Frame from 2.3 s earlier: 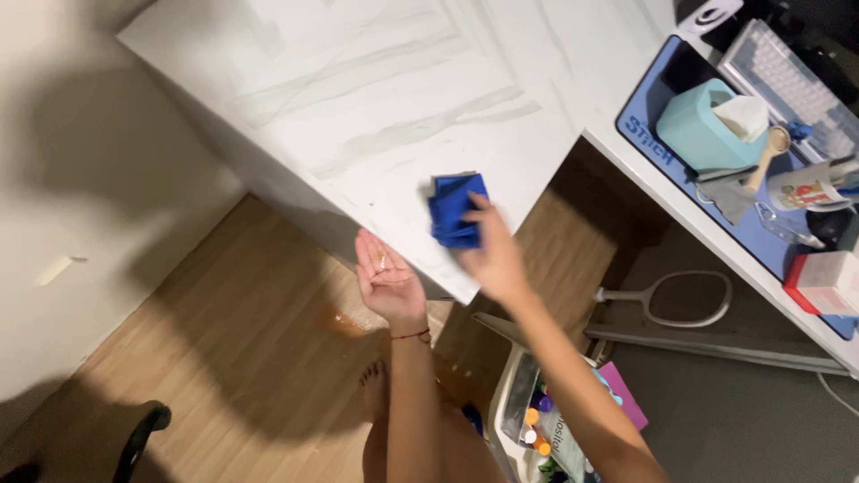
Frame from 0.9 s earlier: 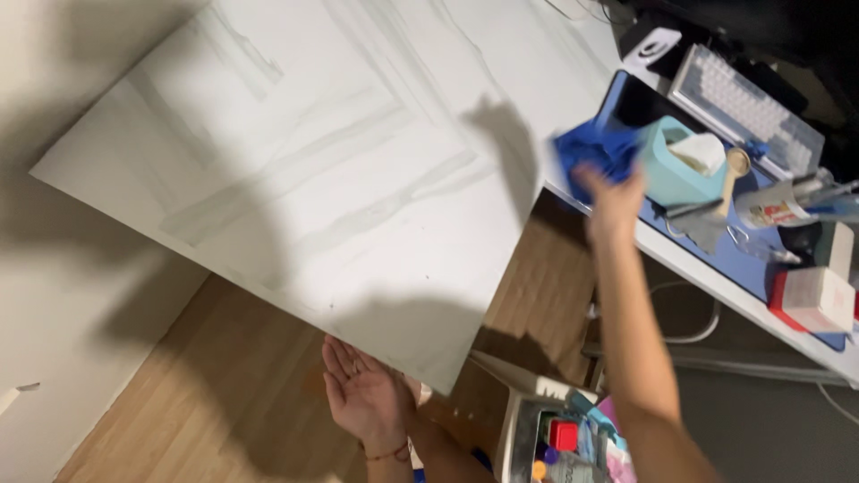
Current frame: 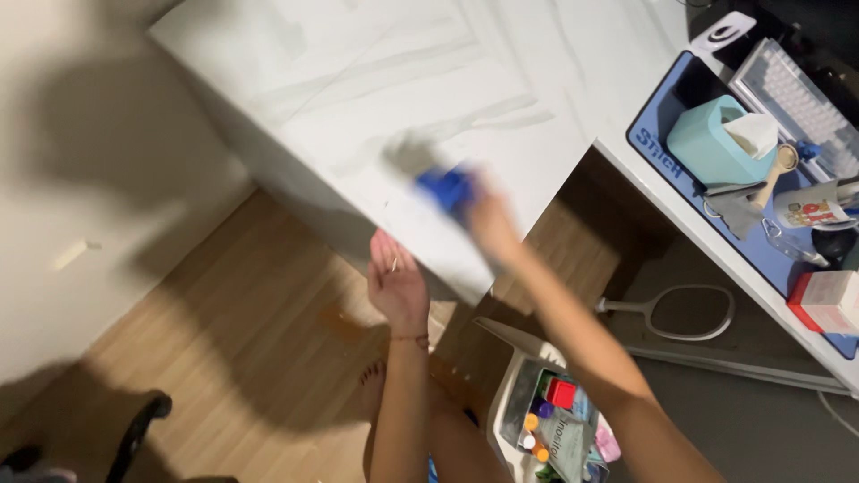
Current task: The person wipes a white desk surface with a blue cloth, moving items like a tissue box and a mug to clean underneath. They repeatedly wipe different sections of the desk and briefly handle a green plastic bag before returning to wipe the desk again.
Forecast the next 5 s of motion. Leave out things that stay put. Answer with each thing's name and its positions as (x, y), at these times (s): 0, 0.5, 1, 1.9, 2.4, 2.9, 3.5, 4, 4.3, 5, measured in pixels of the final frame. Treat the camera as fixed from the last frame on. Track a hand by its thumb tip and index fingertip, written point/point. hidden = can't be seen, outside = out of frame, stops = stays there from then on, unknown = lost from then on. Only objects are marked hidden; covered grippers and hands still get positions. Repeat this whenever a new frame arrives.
blue cloth: (447, 189) (434, 212) (413, 242) (362, 185) (331, 206) (598, 80) (519, 94) (380, 193) (529, 151) (606, 128)
left hand: (368, 261)/(376, 235) (375, 261)/(380, 234) (374, 258)/(384, 231) (322, 224)/(326, 196) (303, 231)/(304, 204) (224, 228)/(219, 197) (237, 215)/(230, 178) (273, 198)/(276, 169) (214, 254)/(217, 222) (188, 229)/(187, 198)
right hand: (467, 202)/(465, 169) (456, 228)/(449, 209) (434, 266)/(418, 240) (377, 194)/(362, 168) (369, 214)/(351, 186) (595, 77)/(600, 67) (525, 95)/(519, 90) (413, 191)/(407, 184) (520, 183)/(519, 163) (611, 130)/(616, 122)

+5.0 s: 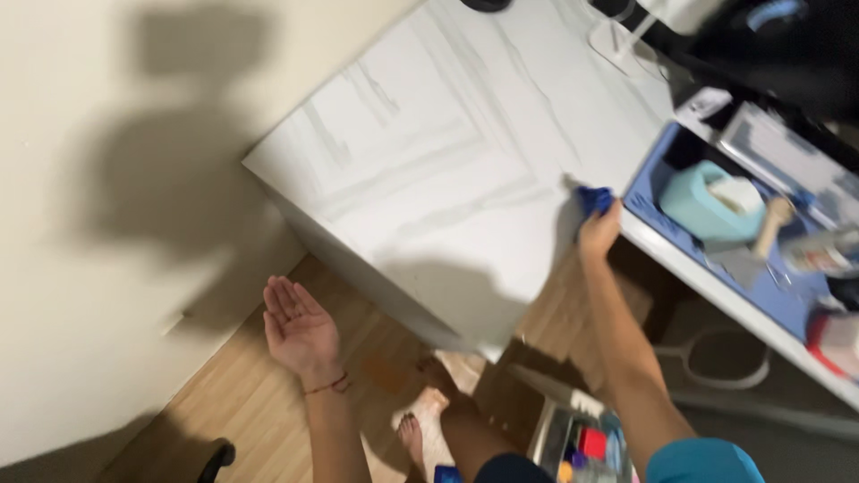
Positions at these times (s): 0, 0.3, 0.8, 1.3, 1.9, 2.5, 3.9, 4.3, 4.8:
blue cloth: (593, 201) (458, 131) (460, 103) (215, 344) outside hidden hidden hidden hidden
left hand: (267, 313)/(267, 291) (275, 302)/(272, 280) (231, 337)/(218, 314) outside/(138, 469) outside unknown
right hand: (597, 204)/(601, 196) (457, 132)/(461, 125) (470, 106)/(463, 106) (221, 329)/(211, 314) outside unknown

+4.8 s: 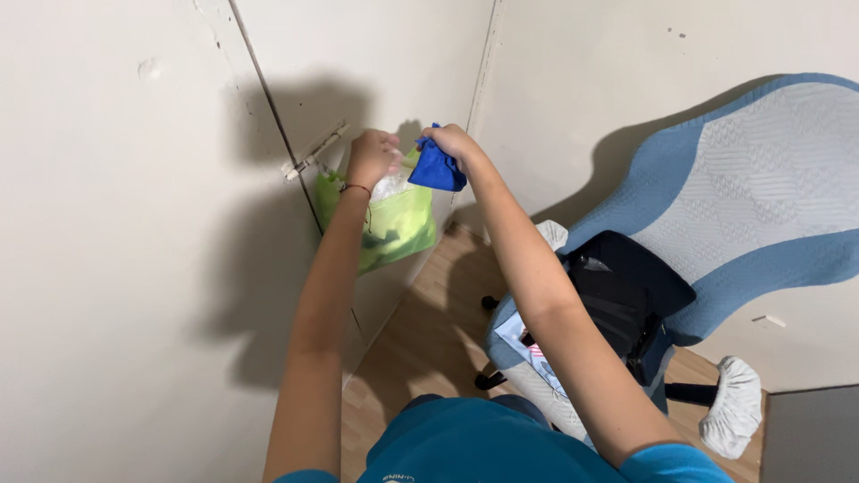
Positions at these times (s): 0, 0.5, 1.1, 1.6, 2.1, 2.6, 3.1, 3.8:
blue cloth: (436, 165) (426, 108) (455, 133) (450, 162) (491, 74) (468, 315) (479, 153) (496, 255)
green plastic bag: (381, 215) (353, 227) (353, 227) (353, 227) (350, 226) (359, 224) stops
left hand: (392, 149)/(396, 142) (430, 125)/(396, 92) (432, 139)/(428, 126) (449, 117)/(441, 110) (439, 162)/(434, 163) (436, 172)/(444, 148) (470, 167)/(460, 158) (443, 164)/(433, 118)
right hand: (423, 134)/(421, 147) (441, 95)/(424, 102) (486, 108)/(487, 110) (466, 115)/(457, 104) outside (459, 238)/(459, 233) (486, 118)/(488, 115) (488, 196)/(490, 185)

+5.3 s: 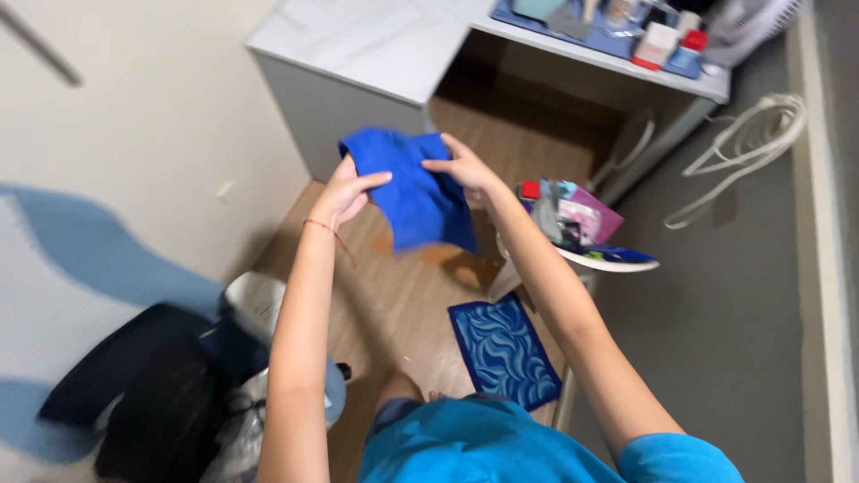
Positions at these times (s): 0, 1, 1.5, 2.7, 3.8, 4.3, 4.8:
blue cloth: (409, 188) outside outside (422, 10) (464, 2) outside outside
left hand: (387, 175)/(382, 140) outside outside (388, 0)/outside (396, 15)/outside (358, 46)/(334, 40) (341, 25)/(327, 14)
right hand: (425, 161)/(424, 142) outside outside (431, 28)/(416, 10) (460, 7)/(471, 3) (406, 0)/outside outside

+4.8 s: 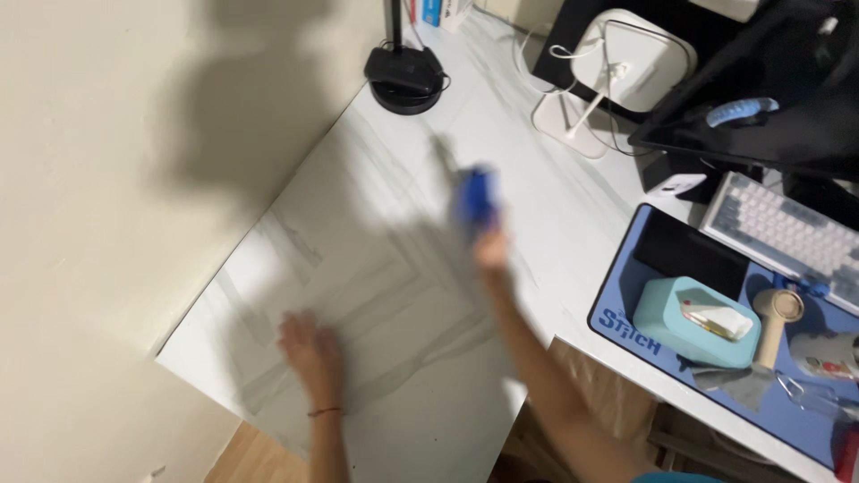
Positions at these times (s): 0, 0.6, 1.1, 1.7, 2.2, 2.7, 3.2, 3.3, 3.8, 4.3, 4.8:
blue cloth: (476, 199) (421, 333) (563, 351) (632, 356) (550, 307) (540, 302) (540, 302) (540, 302) (540, 302) (538, 296) (474, 353)
small clear spray bottle: (813, 397) (813, 397) (813, 397) (789, 378) outside (652, 387) (657, 325) (658, 319) (683, 362) (648, 367) (592, 383)
left hand: (327, 330)/(305, 312) (425, 327)/(435, 321) (562, 337)/(559, 312) (628, 361)/(625, 328) (562, 282)/(530, 247) (675, 367)/(690, 352) (646, 293)/(654, 303) (644, 281)/(650, 287) (613, 287)/(596, 271) (543, 277)/(526, 263) (452, 307)/(466, 279)
right hand: (469, 233)/(467, 210) (427, 349)/(421, 331) (599, 454)/(599, 443) (806, 374)/(856, 404) outside (633, 380)/(661, 351) (654, 352)/(682, 341) (656, 347)/(695, 336) (702, 343)/(684, 331) (650, 355)/(659, 338) (587, 358)/(570, 365)

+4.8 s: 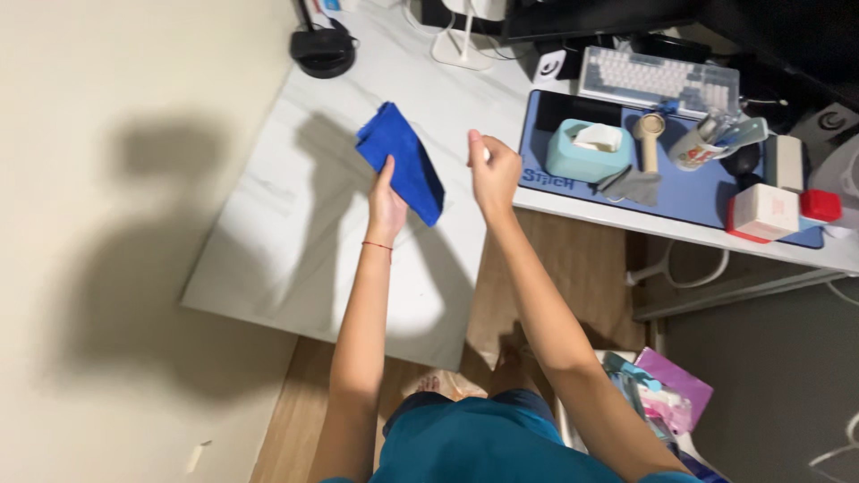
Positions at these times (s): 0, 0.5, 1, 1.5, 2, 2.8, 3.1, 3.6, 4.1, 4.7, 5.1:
blue cloth: (400, 161) (368, 171) (367, 167) (382, 161) (499, 133) (640, 96) (579, 118) (454, 190) (483, 149) (431, 94) (408, 65)
small clear spray bottle: (483, 157) (427, 172) (424, 169) (437, 163) (534, 144) (711, 184) stops
left hand: (386, 158)/(396, 145) (350, 165)/(367, 146) (350, 159)/(369, 140) (363, 156)/(381, 135) (467, 127)/(487, 115) (602, 108)/(607, 94) (546, 129)/(550, 117) (447, 197)/(444, 198) (392, 204)/(382, 198) (399, 127)/(398, 120) (345, 137)/(329, 125)
right hand: (470, 134)/(470, 158) (417, 149)/(416, 178) (413, 146)/(411, 173) (425, 140)/(424, 170) (545, 123)/(528, 145) (661, 158)/(671, 153) (592, 133)/(567, 132) (466, 186)/(455, 171) (474, 158)/(491, 132) (421, 127)/(425, 111) (404, 96)/(406, 80)

